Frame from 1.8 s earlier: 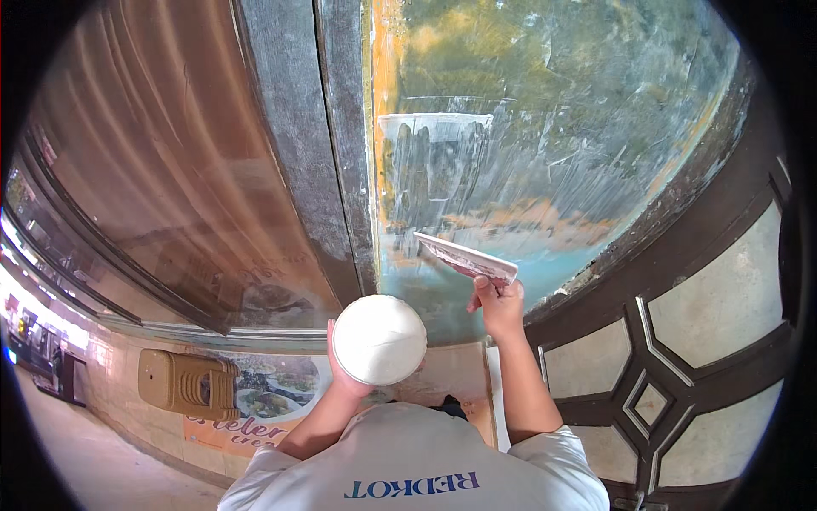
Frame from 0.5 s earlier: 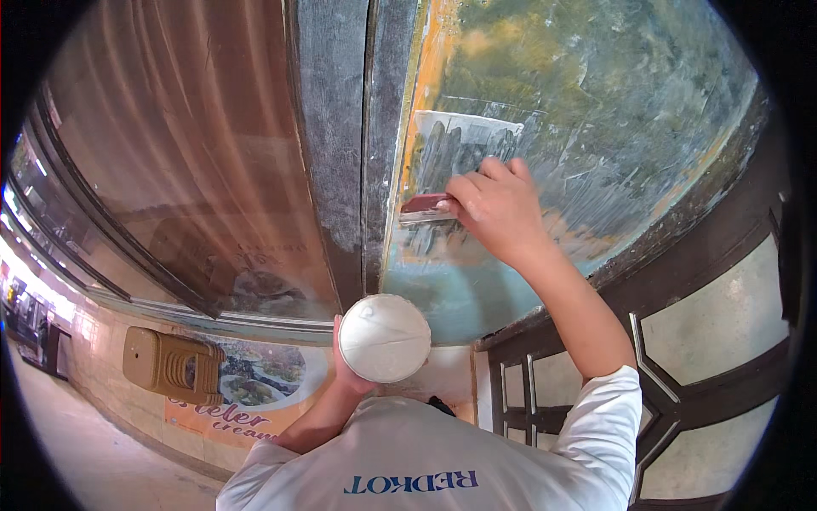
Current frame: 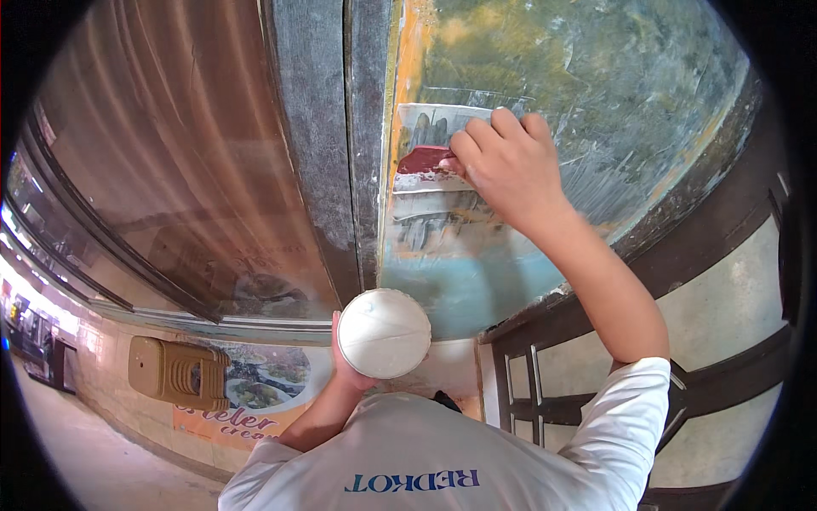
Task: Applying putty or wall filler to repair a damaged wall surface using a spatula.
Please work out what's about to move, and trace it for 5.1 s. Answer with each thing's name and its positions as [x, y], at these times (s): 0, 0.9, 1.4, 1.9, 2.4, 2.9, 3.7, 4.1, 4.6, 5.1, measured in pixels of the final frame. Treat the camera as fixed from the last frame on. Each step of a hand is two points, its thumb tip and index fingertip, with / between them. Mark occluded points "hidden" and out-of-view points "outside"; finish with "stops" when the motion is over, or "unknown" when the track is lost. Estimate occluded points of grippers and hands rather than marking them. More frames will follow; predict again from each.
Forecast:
red putty spatula: [431, 166] [428, 193] [453, 142] [416, 230] [457, 135] [422, 217] [422, 245] [415, 284] [472, 46] [409, 251]
round tub of white putty: [384, 337] [384, 339] [386, 340] [379, 340] [386, 341] [383, 344] [375, 351] stops
right hand: [464, 157]/[476, 159] [464, 191]/[457, 184] [464, 193]/[445, 176] [455, 234]/[445, 222] [472, 193]/[451, 175] [443, 225]/[436, 214] [429, 273]/[414, 264] [435, 295]/[424, 286] [505, 83]/[493, 61] [419, 287]/[412, 281]

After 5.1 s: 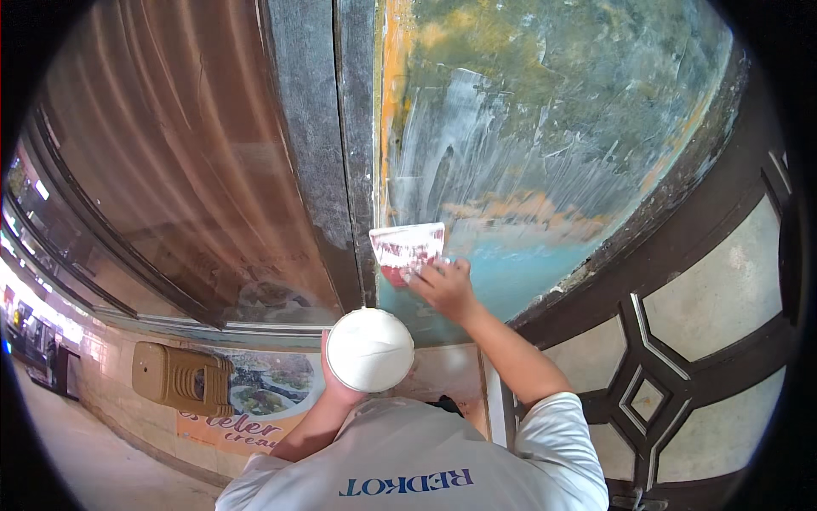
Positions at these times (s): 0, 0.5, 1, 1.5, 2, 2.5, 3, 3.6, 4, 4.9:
red putty spatula: [407, 250] [436, 148] [459, 229] [483, 214] [500, 208] [539, 169] [529, 217] [571, 166] [550, 223] [539, 248]
round tub of white putty: [370, 350] [375, 351] [380, 350] [398, 350] [417, 348] [433, 343] [456, 336] [470, 336] [477, 336] [470, 336]
left hand: [322, 331]/[366, 314] [326, 330]/[370, 314] [333, 328]/[379, 313] [351, 327]/[395, 312] [370, 326]/[416, 311] [386, 321]/[427, 307] [412, 316]/[452, 301] [430, 317]/[466, 302] [435, 318]/[472, 301] [427, 315]/[471, 300]
right hand: [418, 285]/[410, 279] [471, 154]/[457, 138] [469, 262]/[460, 256] [511, 221]/[505, 211] [509, 244]/[502, 235] [562, 172]/[558, 161] [535, 247]/[532, 240] [592, 168]/[591, 155] [567, 223]/[566, 214] [552, 257]/[549, 254]

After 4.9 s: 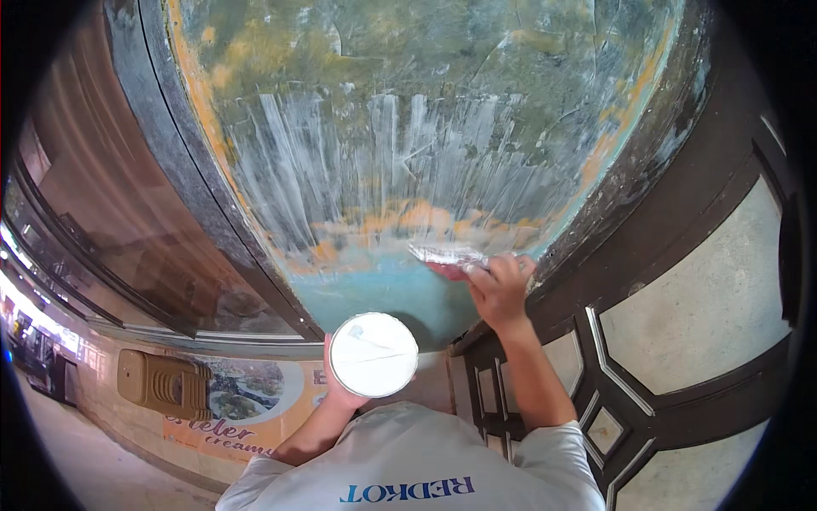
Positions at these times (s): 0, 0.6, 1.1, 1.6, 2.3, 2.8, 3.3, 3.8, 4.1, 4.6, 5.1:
red putty spatula: [449, 261] [493, 104] [482, 129] [474, 186] [456, 291] [430, 302] [424, 306] [464, 292] [482, 290] [541, 173] [590, 154]
round tub of white putty: [374, 355] [380, 355] [384, 355] [379, 355] [412, 336] [424, 330] [420, 330] [411, 324] [415, 321] [422, 323] [425, 326]
right hand: [468, 271]/[461, 267] [517, 99]/[532, 83] [486, 171]/[476, 155] [486, 224]/[479, 210] [471, 289]/[478, 274] [446, 309]/[446, 294] [441, 307]/[442, 294] [479, 299]/[484, 289] [493, 300]/[491, 287] [554, 188]/[545, 181] [591, 188]/[595, 168]

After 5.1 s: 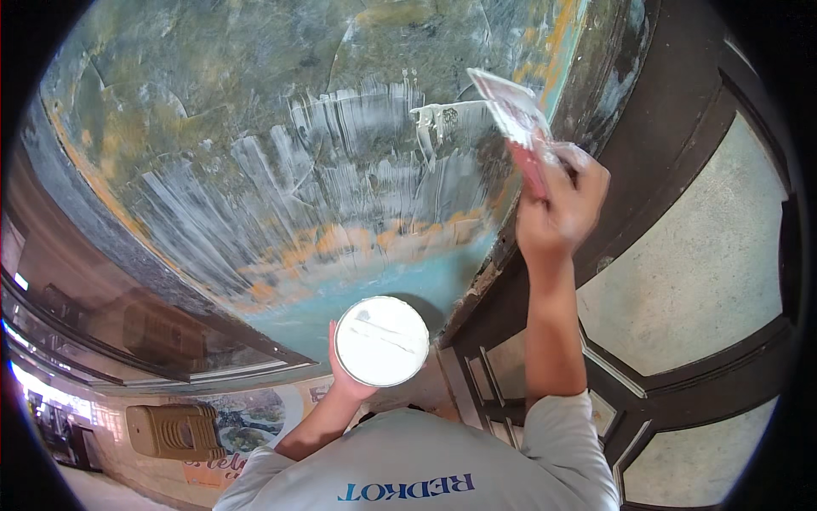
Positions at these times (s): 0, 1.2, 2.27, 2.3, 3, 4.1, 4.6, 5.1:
red putty spatula: [516, 128] [472, 157] [474, 121] [468, 144] [459, 181] [517, 54] [430, 269] [492, 89]
round tub of white putty: [382, 341] [386, 355] [386, 360] [387, 361] hidden hidden [384, 357] [388, 360]
left hand: [332, 319]/[381, 302] [333, 334]/[383, 317] [336, 341]/[381, 322] [337, 340]/[384, 322] unknown
right hand: [526, 167]/[523, 143] [476, 200]/[460, 176] [487, 166]/[474, 154] [479, 185]/[467, 175] [493, 181]/[486, 166] [537, 106]/[523, 76] [458, 270]/[448, 263] [503, 148]/[489, 126]

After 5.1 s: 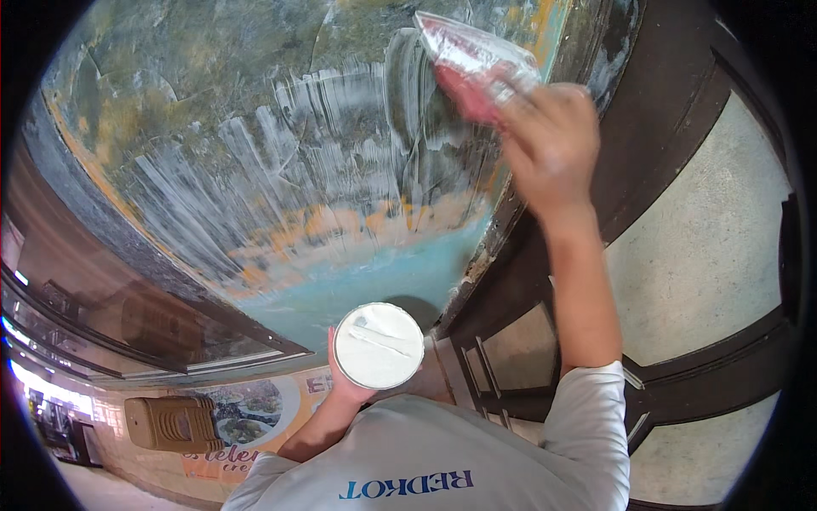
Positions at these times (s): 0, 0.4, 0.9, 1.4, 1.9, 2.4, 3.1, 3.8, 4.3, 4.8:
red putty spatula: [475, 68] [433, 264] [508, 52] [438, 279] [459, 242] [370, 325] [330, 325] [326, 325] [318, 326] [313, 336]
round tub of white putty: [379, 346] [376, 347] [376, 346] [377, 344] [377, 343] [382, 340] [348, 342] [347, 335] [344, 337] [340, 343]
right hand: [488, 126]/[473, 104] [446, 280]/[434, 273] [539, 95]/[530, 75] [462, 278]/[457, 272] [487, 243]/[490, 232] [392, 325]/[387, 315] [348, 335]/[343, 324] [344, 333]/[341, 321] [337, 337]/[333, 327] [333, 340]/[330, 331]

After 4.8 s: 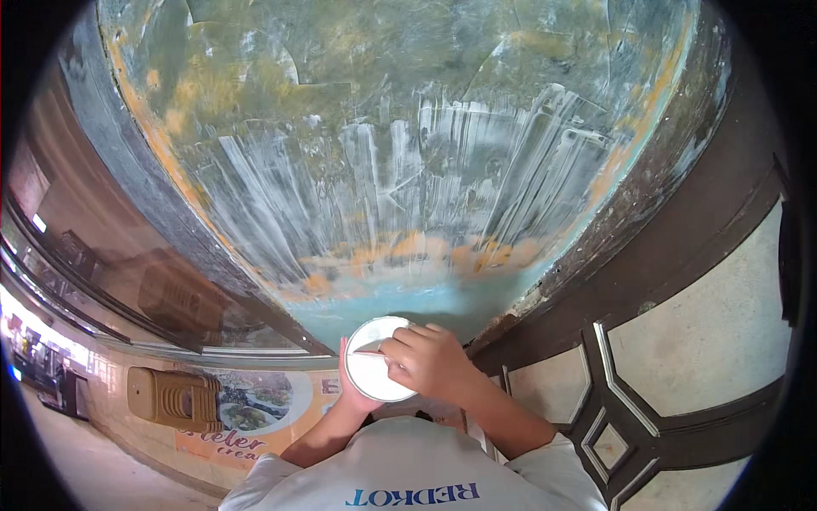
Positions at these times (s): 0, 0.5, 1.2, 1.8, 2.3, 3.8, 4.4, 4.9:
red putty spatula: [373, 354] [415, 319] [486, 316] [389, 327] [297, 268] outside [208, 45] [214, 147]
round tub of white putty: [387, 359] [392, 348] [436, 336] [391, 344] [340, 346] [316, 357] [306, 355] [308, 358]
left hand: [340, 338]/[385, 325] [345, 328]/[396, 311] [392, 307]/[439, 293] [338, 322]/[393, 300] [289, 331]/[337, 306] [270, 336]/[318, 321] [260, 339]/[306, 320] unknown
right hand: [392, 360]/[391, 351] [428, 334]/[434, 320] [499, 320]/[501, 312] [407, 328]/[416, 312] [312, 260]/[330, 245] [187, 12]/[150, 10] [237, 84]/[206, 79] [222, 124]/[230, 106]

